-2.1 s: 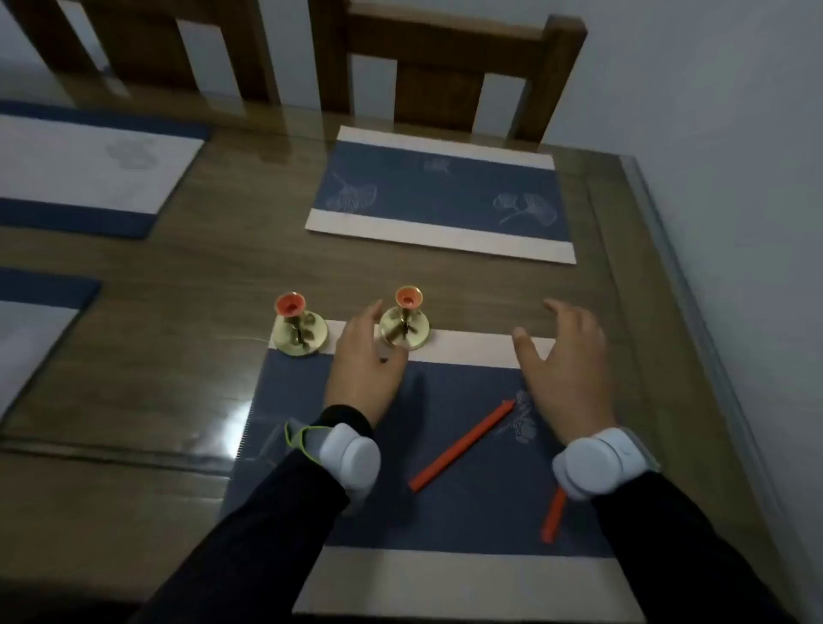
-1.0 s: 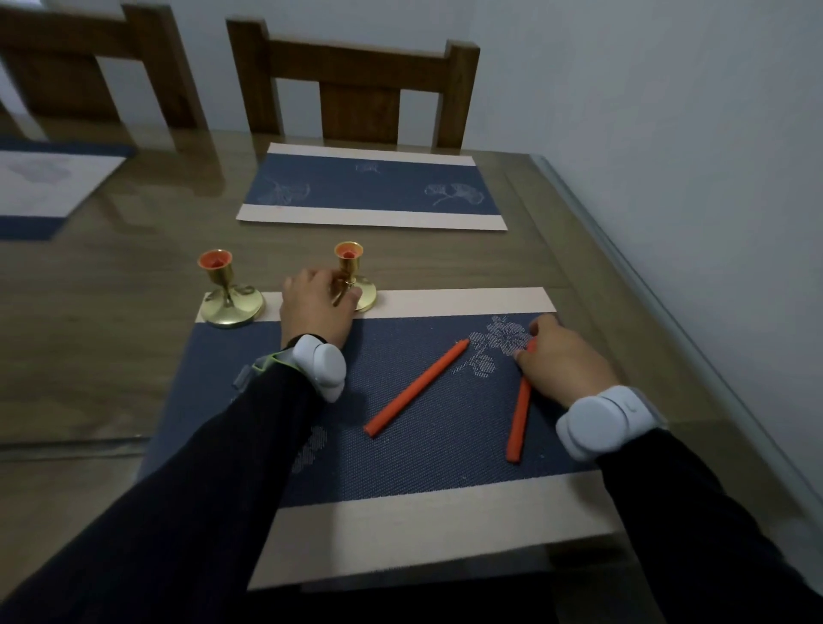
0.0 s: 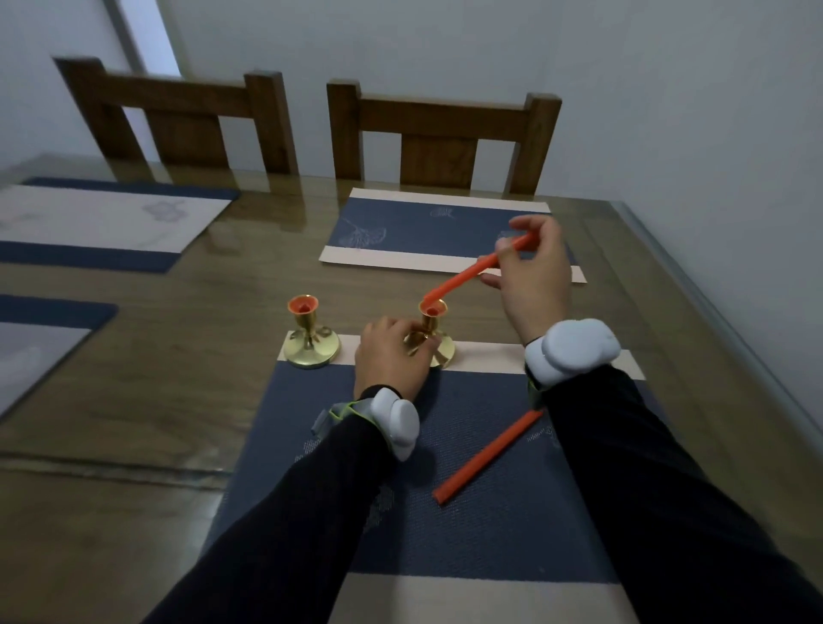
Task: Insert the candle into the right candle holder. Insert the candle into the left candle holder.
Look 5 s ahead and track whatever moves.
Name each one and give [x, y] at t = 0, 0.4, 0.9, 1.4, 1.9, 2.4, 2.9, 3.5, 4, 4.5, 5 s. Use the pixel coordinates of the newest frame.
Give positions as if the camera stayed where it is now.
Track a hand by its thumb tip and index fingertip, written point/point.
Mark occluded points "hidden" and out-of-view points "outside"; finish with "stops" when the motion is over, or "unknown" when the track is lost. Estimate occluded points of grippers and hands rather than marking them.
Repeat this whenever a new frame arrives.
red taper candle: [482, 265] [476, 253] [437, 248] stops
red taper candle: [490, 454] [490, 454] [490, 454] [490, 454] [490, 454] [490, 454] [490, 454] [489, 451] [485, 447] [400, 386] [402, 311]
brass candle holder: [433, 335] [432, 334] [431, 333] [432, 334] [431, 334] [430, 334] [431, 334] [406, 353] stops
brass candle holder: [310, 332] [310, 332] [310, 332] [310, 332] [310, 332] [310, 332] [310, 332] [310, 332] [308, 333] [317, 328] [340, 361]
left hand: [436, 334]/[425, 334] [437, 334]/[427, 331] [436, 334]/[427, 331] [436, 334]/[429, 327] [436, 333]/[429, 325] [436, 334]/[429, 327] [438, 334]/[427, 328] [382, 338]/[391, 328] [305, 366]/[297, 364] [321, 340]/[311, 328] [334, 365]/[327, 357]
right hand: [508, 237]/[515, 220] [483, 229]/[483, 201] [428, 260]/[446, 226] [426, 275]/[422, 259] [427, 276]/[430, 265] [425, 297]/[430, 264] [425, 302]/[433, 272] [486, 397]/[525, 429] [492, 424]/[491, 464] [400, 375]/[391, 397] [384, 311]/[379, 309]

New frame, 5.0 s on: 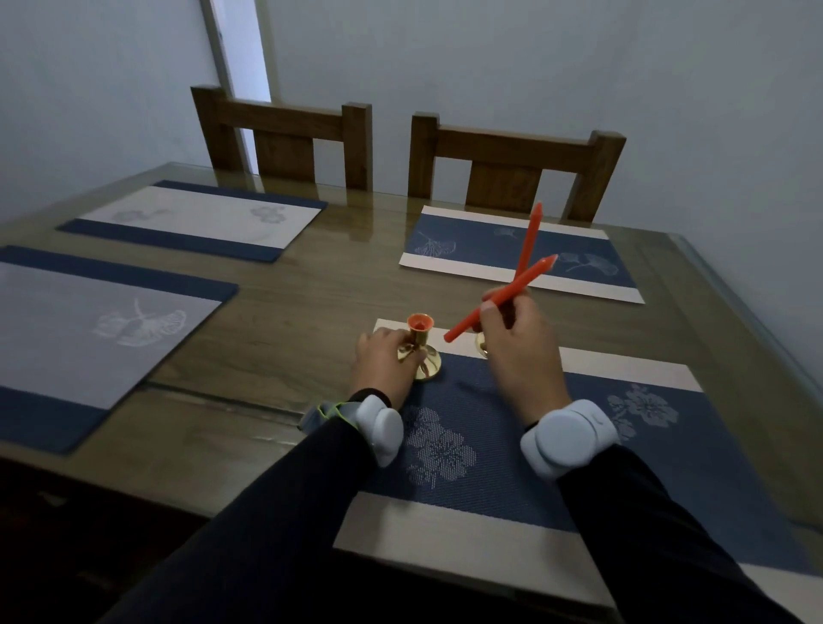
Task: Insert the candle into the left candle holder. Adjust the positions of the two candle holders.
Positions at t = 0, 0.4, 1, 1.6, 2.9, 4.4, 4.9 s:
red taper candle: [500, 299] [468, 283] [441, 276] [440, 276] [439, 274] [432, 274] [444, 270]
brass candle holder: [484, 341] [484, 341] [484, 341] [484, 341] [484, 341] [508, 330] [514, 331]
brass candle holder: [420, 349] [428, 358] [427, 359] [429, 359] [427, 358] [428, 354] [440, 349]
left hand: [422, 347]/[414, 341] [427, 364]/[422, 351] [428, 362]/[421, 350] [429, 361]/[423, 347] [429, 361]/[422, 349] [435, 355]/[426, 344] [451, 352]/[442, 345]
right hand: [486, 297]/[480, 296] [453, 286]/[449, 277] [430, 295]/[429, 281] [428, 302]/[425, 286] [425, 323]/[431, 293] [488, 341]/[507, 321] [499, 347]/[498, 339]

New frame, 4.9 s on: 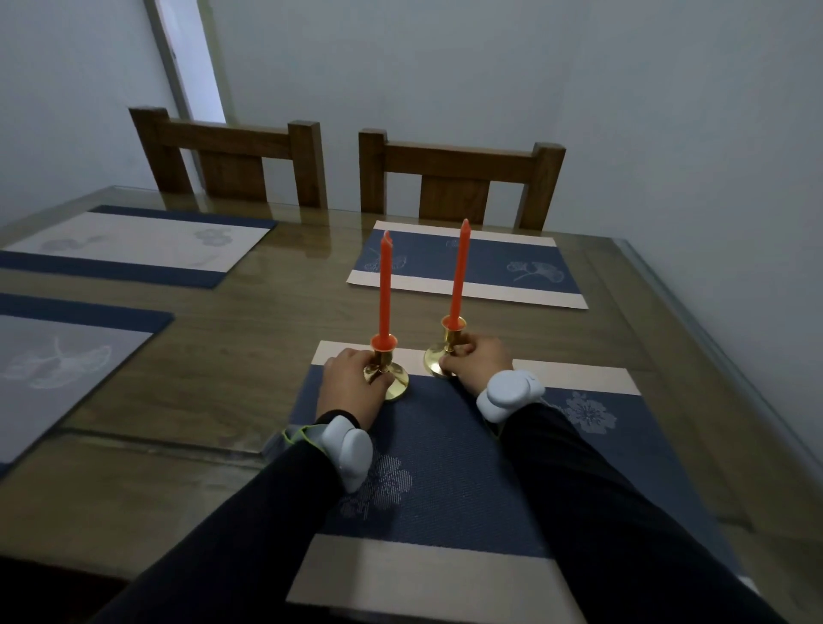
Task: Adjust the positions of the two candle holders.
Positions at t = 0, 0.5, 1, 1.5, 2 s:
red taper candle: [460, 272] [508, 283] [539, 297] stops
red taper candle: [385, 288] [417, 286] [429, 286] stops
brass candle holder: [447, 349] [494, 360] [521, 371] stops
brass candle holder: [385, 368] [414, 368] [424, 366] stops
left hand: [391, 372]/[384, 365] [417, 371]/[411, 364] [428, 368]/[421, 360] stops
right hand: [441, 363]/[440, 356] [486, 370]/[484, 359] [512, 380]/[513, 366] [507, 381]/[515, 373] [509, 379]/[518, 371]

